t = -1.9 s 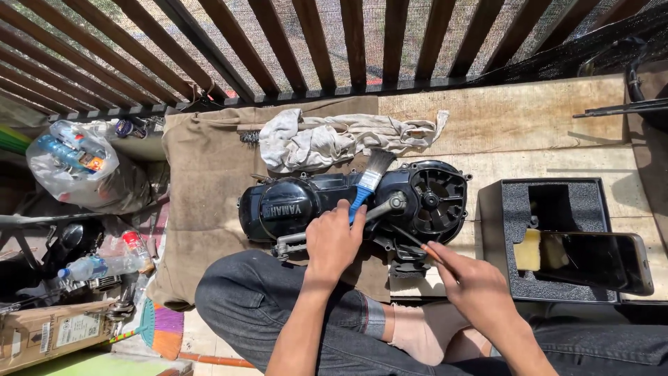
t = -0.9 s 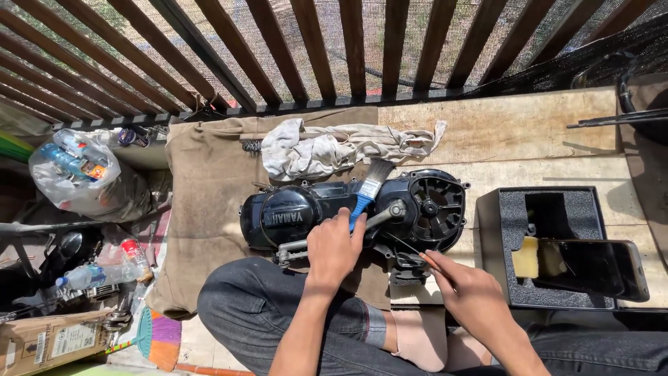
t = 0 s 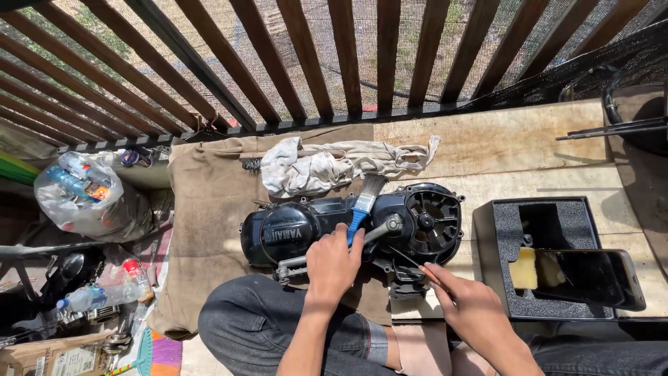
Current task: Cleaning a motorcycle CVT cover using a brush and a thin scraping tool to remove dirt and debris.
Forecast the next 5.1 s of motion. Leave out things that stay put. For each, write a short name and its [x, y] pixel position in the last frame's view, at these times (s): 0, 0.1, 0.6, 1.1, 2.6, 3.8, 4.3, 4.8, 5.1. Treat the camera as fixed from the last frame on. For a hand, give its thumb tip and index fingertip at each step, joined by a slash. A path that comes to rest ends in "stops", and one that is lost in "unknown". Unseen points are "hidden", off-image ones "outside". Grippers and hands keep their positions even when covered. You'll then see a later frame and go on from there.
knife with brown handle: [422, 268] [417, 272] [424, 271] [417, 274] [457, 326] [484, 297] [462, 271] stops
long wooden wire brush: [253, 159] [253, 159] [253, 159] [253, 159] [242, 164] [291, 128] [421, 260] [454, 308] [438, 306]
left hand: [360, 231]/[345, 238] [360, 230]/[344, 237] [360, 232]/[344, 240] [361, 233]/[345, 240] [277, 140]/[275, 140] [288, 139]/[281, 126] [419, 293]/[429, 297] [410, 273]/[418, 263] [341, 203]/[332, 207]
right hand: [433, 291]/[423, 266] [435, 290]/[423, 265] [437, 291]/[429, 269] [437, 292]/[428, 270] [463, 346]/[467, 338] [464, 330]/[479, 313] [469, 324]/[445, 303] [451, 374]/[454, 354] [449, 368]/[439, 356]

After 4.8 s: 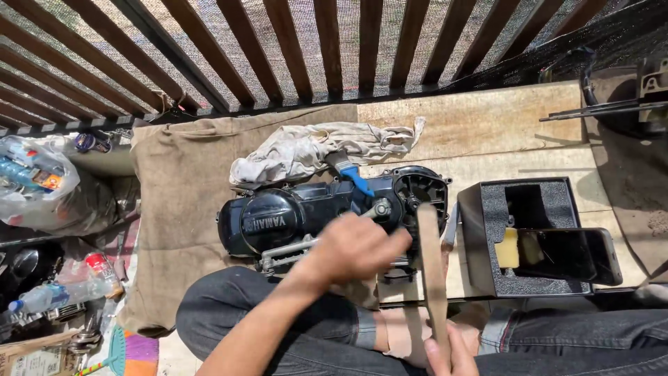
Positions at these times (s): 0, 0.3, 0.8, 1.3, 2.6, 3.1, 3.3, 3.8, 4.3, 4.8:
long wooden wire brush: [433, 280] [417, 279] [447, 273] [448, 273] [437, 278] [440, 286] [433, 281] [439, 285] [452, 281] [455, 282]
left hand: [394, 246]/[401, 236] [322, 179]/[312, 184] [356, 199]/[340, 203] [370, 208]/[356, 214] stops
right hand: [429, 342]/[432, 323] [426, 337]/[417, 327] [462, 328]/[449, 322] [460, 327]/[447, 324] [500, 327]/[495, 294] [497, 333]/[492, 298] [487, 330]/[483, 294] [485, 334]/[485, 299] [491, 324]/[487, 289] [498, 321]/[494, 288]

